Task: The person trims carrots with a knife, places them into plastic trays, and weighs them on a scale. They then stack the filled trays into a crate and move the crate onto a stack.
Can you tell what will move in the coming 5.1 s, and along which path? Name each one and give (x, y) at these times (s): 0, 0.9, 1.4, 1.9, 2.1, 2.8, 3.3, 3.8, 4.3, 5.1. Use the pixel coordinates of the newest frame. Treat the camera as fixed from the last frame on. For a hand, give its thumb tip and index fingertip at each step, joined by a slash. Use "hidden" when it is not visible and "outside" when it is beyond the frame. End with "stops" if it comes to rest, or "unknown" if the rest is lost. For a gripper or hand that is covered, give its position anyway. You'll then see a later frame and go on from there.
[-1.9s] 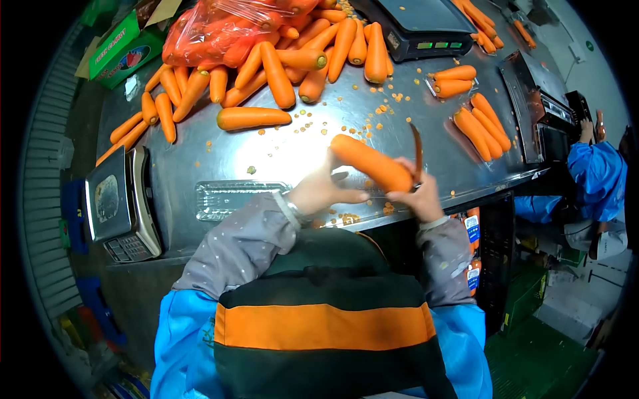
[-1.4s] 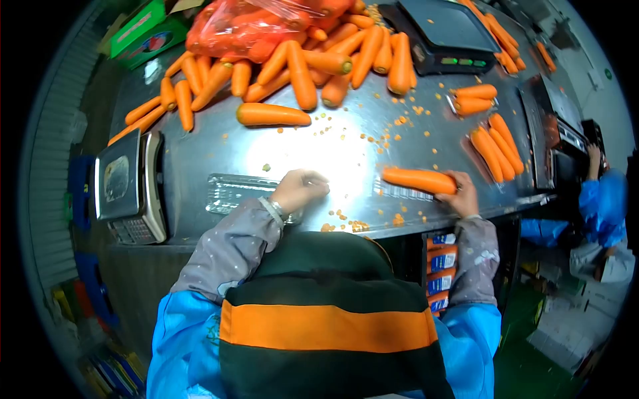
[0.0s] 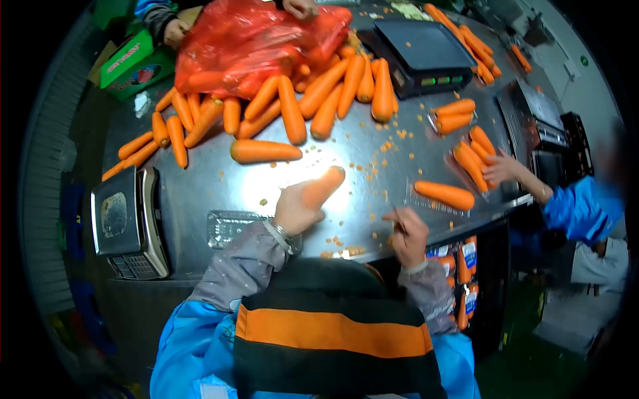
curved knife: (391, 219) (435, 205) (485, 206) (449, 184) (441, 181) (408, 166) (446, 163) (467, 180) (381, 201) (409, 168)
carrot: (444, 195) (444, 195) (444, 195) (454, 186) (475, 176) (489, 167) stops
carrot: (321, 189) (393, 219) (444, 205) (442, 195) (461, 177) (476, 170) stops
carrot: (291, 110) (291, 110) (291, 110) (291, 110) (291, 110) (291, 110) (291, 110) (303, 120) (362, 206) (338, 189)
clear plastic tray: (436, 202) (436, 202) (436, 202) (445, 195) (465, 180) (480, 171) stops
clear plastic tray: (243, 228) (243, 228) (243, 228) (243, 228) (243, 228) (256, 235) (391, 181) (448, 191) stops
stack of clear plastic trays: (243, 230) (243, 230) (243, 230) (243, 230) (243, 230) (260, 239) (262, 226) stops
left hand: (318, 212)/(321, 195) (365, 222)/(371, 207) (415, 207)/(420, 189) (406, 207)/(401, 182) (329, 215)/(327, 198) (253, 258)/(254, 255) (367, 182)/(360, 152) (323, 143)/(313, 132) (353, 214)/(356, 200) (353, 218)/(348, 194)
right hand: (399, 223)/(389, 215) (402, 225)/(405, 206) (465, 220)/(473, 211) (446, 205)/(455, 191) (463, 189)/(472, 177) (403, 186)/(405, 178) (429, 191)/(429, 184) (464, 196)/(469, 187) (409, 204)/(402, 200) (404, 188)/(396, 178)

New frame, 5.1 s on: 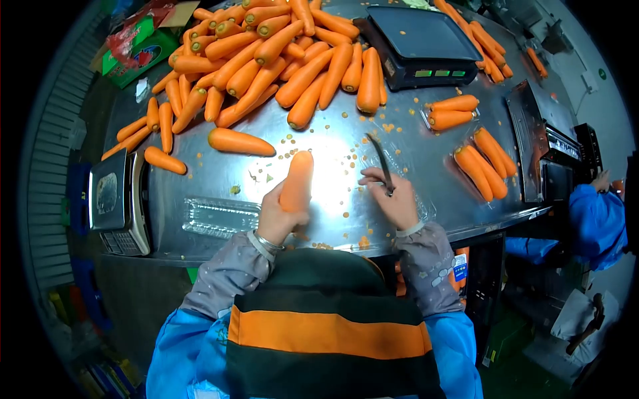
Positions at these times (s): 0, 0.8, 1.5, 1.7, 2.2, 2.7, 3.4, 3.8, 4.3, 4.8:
curved knife: (382, 165) (406, 202) (422, 231) (404, 222) (404, 231) (369, 229) (370, 215) (449, 211) (457, 207) (437, 207)
carrot: (297, 182) (418, 190) (445, 191) (445, 191) (445, 191) (445, 191) (445, 191) (445, 191) (445, 191) (470, 172)
carrot: (335, 75) (335, 75) (335, 75) (338, 70) (303, 106) (311, 218) (310, 225) (387, 216) (432, 184) (454, 164)
clear plastic tray: (399, 186) (399, 186) (399, 186) (399, 186) (399, 186) (399, 186) (399, 186) (399, 186) (399, 186) (461, 171)
left hand: (308, 214)/(307, 188) (329, 139)/(319, 130) (328, 100)/(318, 88) (334, 105)/(320, 84) (293, 101)/(290, 101) (339, 222)/(340, 215) (337, 227)/(338, 215) (361, 219)/(376, 199) (362, 187)/(364, 168) (229, 165)/(233, 135)
right hand: (374, 186)/(367, 175) (426, 215)/(438, 197) (414, 229)/(419, 224) (395, 223)/(398, 215) (388, 245)/(390, 240) (384, 233)/(374, 230) (364, 220)/(360, 213) (416, 224)/(416, 215) (439, 211)/(449, 202) (452, 179)/(465, 167)

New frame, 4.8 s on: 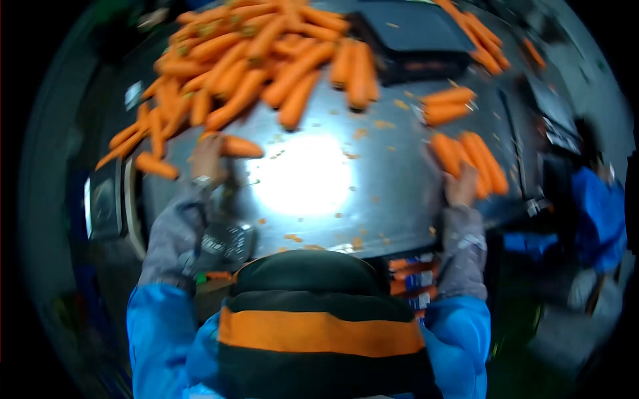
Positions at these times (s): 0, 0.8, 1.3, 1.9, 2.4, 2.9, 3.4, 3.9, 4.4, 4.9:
curved knife: (431, 207) (384, 208) (305, 209) (266, 206) (235, 213) (204, 211) (169, 242) (239, 208) (279, 202) (332, 213)
carrot: (466, 168) (480, 160) stops
carrot: (449, 160) (465, 157) stops
thick carrot: (232, 147) (247, 186) (151, 209) (91, 225) (90, 229) (77, 254) (154, 253) (182, 248) (235, 207) (303, 213)
clear plastic tray: (456, 168) (470, 162) stops
clear plastic tray: hidden hidden hidden hidden hidden hidden (196, 233) (196, 233) (203, 233) (214, 226)
stack of clear plastic trays: (222, 240) (222, 240) (222, 240) (222, 240) (222, 240) (222, 240) (222, 240) (222, 240) (207, 235) (212, 232)
left hand: (218, 169)/(220, 139) (254, 195)/(260, 178) (161, 209)/(152, 191) (143, 224)/(128, 200) (109, 198)/(98, 189) (82, 245)/(86, 231) (168, 260)/(161, 244) (192, 258)/(188, 244) (202, 252)/(195, 223) (190, 251)/(188, 240)
right hand: (448, 175)/(461, 163) (367, 219)/(355, 213) (297, 226)/(287, 224) (263, 224)/(257, 223) (237, 229)/(234, 228) (209, 233)/(209, 231) (182, 236)/(169, 236) (244, 221)/(231, 214) (248, 245)/(255, 210) (301, 237)/(307, 215)

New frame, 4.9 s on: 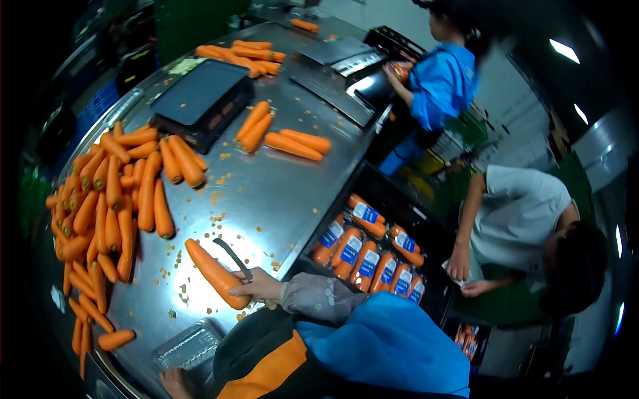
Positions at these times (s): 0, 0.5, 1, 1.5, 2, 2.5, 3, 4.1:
curved knife: (235, 259) (252, 248) (255, 253) (260, 253) (309, 218) (361, 184) hidden (256, 213)
thick carrot: (217, 273) (236, 262) (240, 266) (243, 265) (280, 225) (334, 185) (284, 190) (289, 187)
long carrot: (148, 192) (148, 192) (148, 192) (148, 192) (148, 192) (148, 192) (148, 192) (222, 252)
clear plastic tray: (187, 346) (181, 344) (169, 334) (170, 339) (168, 271) (253, 199) (292, 201) (292, 201)
stack of clear plastic trays: (189, 349) (189, 346) (200, 343) stops
left hand: (189, 376)/(180, 370) (176, 373)/(175, 371) (165, 366)/(166, 367) (176, 365)/(166, 371) (196, 274)/(187, 279) (239, 228)/(241, 211) (261, 233)/(262, 229) (233, 274)/(220, 263)
right hand: (230, 289)/(225, 276) (246, 280)/(241, 270) (249, 282)/(244, 274) (253, 282)/(249, 275) (294, 250)/(289, 235) (344, 208)/(339, 199) (308, 194)/(297, 175) (267, 208)/(255, 210)

